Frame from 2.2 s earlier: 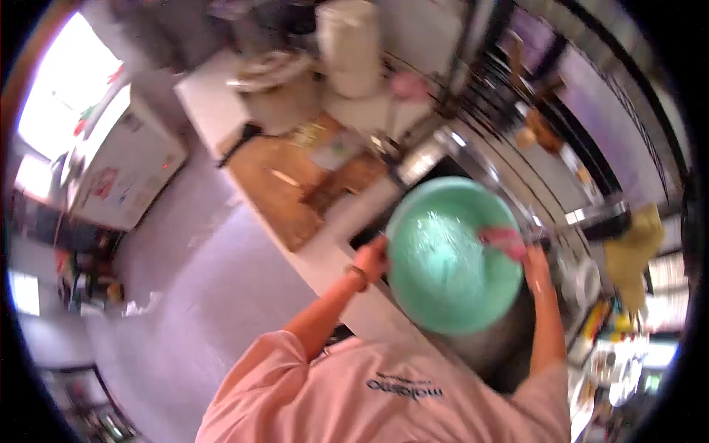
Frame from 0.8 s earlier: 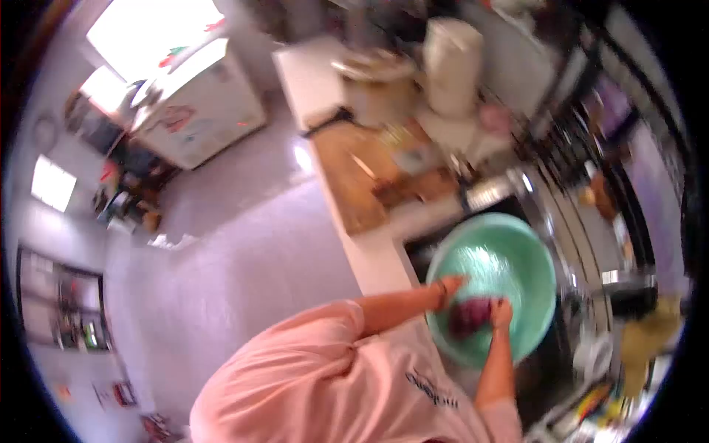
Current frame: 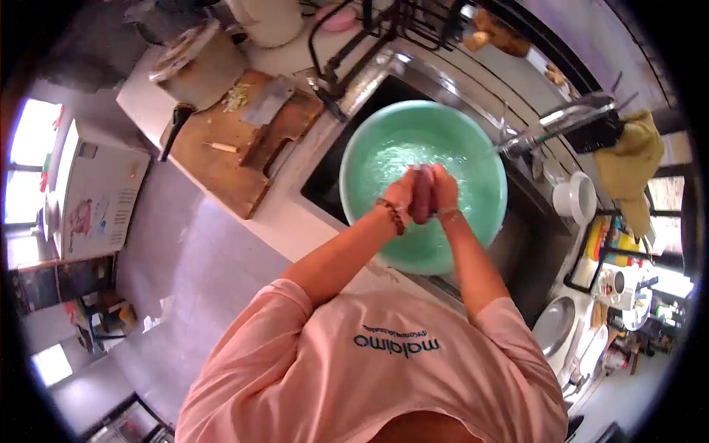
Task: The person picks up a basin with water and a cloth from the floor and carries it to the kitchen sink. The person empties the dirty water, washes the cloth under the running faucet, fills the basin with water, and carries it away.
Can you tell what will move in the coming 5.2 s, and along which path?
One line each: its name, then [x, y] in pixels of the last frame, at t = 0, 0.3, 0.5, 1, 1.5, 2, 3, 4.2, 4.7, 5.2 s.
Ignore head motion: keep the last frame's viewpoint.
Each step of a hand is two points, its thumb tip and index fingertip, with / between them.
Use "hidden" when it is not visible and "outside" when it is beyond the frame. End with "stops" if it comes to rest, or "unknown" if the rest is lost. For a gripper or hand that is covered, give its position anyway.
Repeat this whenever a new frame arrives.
pink cloth: [422, 194] [420, 192] [391, 196] [423, 192] [380, 193] [416, 200] [422, 219] [440, 224] [440, 224] [415, 197]
left hand: [406, 163]/[419, 175] [371, 169]/[374, 181] [374, 176]/[389, 184] [397, 162]/[415, 170] [365, 170]/[391, 173] [403, 174]/[415, 176] [406, 200]/[407, 210] [421, 220]/[415, 222] [416, 221]/[416, 223] [379, 217]/[389, 221]
right hand: [427, 169]/[431, 174] [450, 181]/[459, 183] [386, 180]/[391, 180] [438, 173]/[447, 173] [381, 189]/[383, 190] [437, 179]/[443, 177] [444, 223]/[451, 204] [635, 250]/[636, 246] [545, 227]/[549, 216] [412, 207]/[414, 183]

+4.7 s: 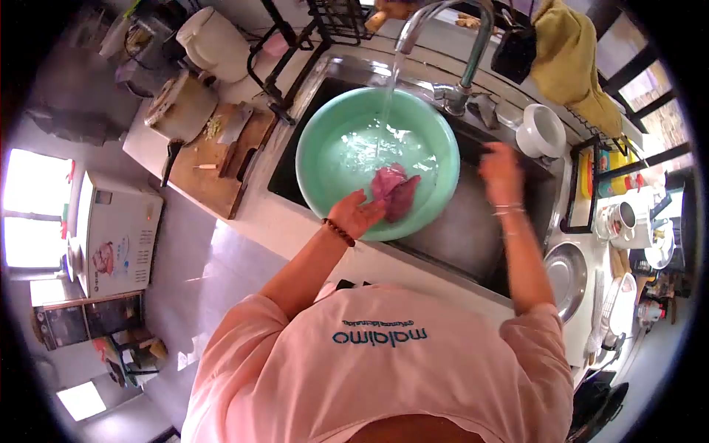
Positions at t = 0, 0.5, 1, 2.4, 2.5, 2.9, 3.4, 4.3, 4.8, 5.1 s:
pink cloth: [394, 192] [366, 172] [360, 188] [317, 181] [350, 181] [360, 168] [368, 148] [375, 149] [364, 163] [372, 165]
left hand: [359, 188]/[366, 193] [319, 189]/[331, 191] [319, 183]/[334, 185] [338, 162]/[348, 165] [340, 164]/[351, 157] [330, 163]/[340, 168] [344, 145]/[363, 154] [367, 131]/[373, 133] [357, 144]/[359, 157] [352, 154]/[366, 150]
right hand: [493, 160]/[495, 148] [367, 183]/[364, 161] [375, 174]/[384, 161] [317, 176]/[321, 172] [339, 156]/[346, 157] [389, 156]/[393, 148] [376, 129]/[372, 132] [401, 109]/[406, 101] [418, 78]/[416, 78] [383, 147]/[372, 146]

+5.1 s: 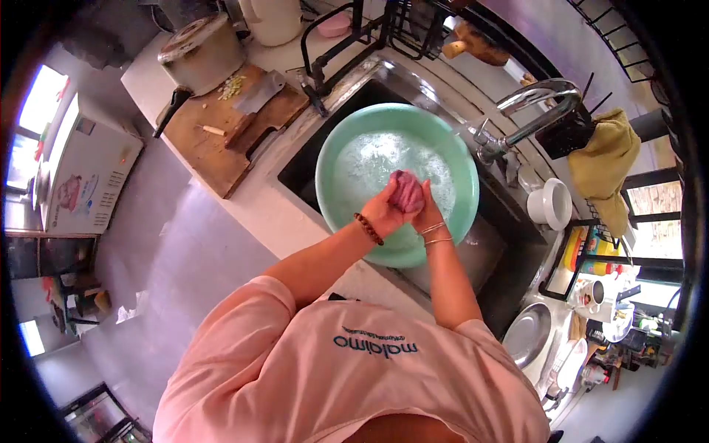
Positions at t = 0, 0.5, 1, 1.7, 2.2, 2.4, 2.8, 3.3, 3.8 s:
green plastic basin: [397, 185] [397, 185] [397, 185] [397, 186] [403, 192] [389, 207] [250, 272] [120, 328] [106, 368]
pink cloth: [407, 193] [396, 201] [364, 184] [323, 165] [306, 193] [272, 229] [154, 336] [116, 389] [118, 411]
left hand: [390, 175]/[405, 176] [410, 203]/[411, 206] [402, 216]/[401, 209] [340, 180]/[331, 173] [333, 210]/[320, 202] [300, 254]/[289, 235] [176, 355]/[163, 336] [124, 395]/[119, 388] [119, 405]/[120, 410]
right hand: [421, 178]/[405, 170] [388, 184]/[383, 180] [384, 175]/[389, 181] [468, 188]/[473, 194] [481, 172]/[486, 180] [484, 176]/[484, 181] [388, 200]/[405, 208] [115, 246]/[126, 242] [86, 316]/[88, 311]

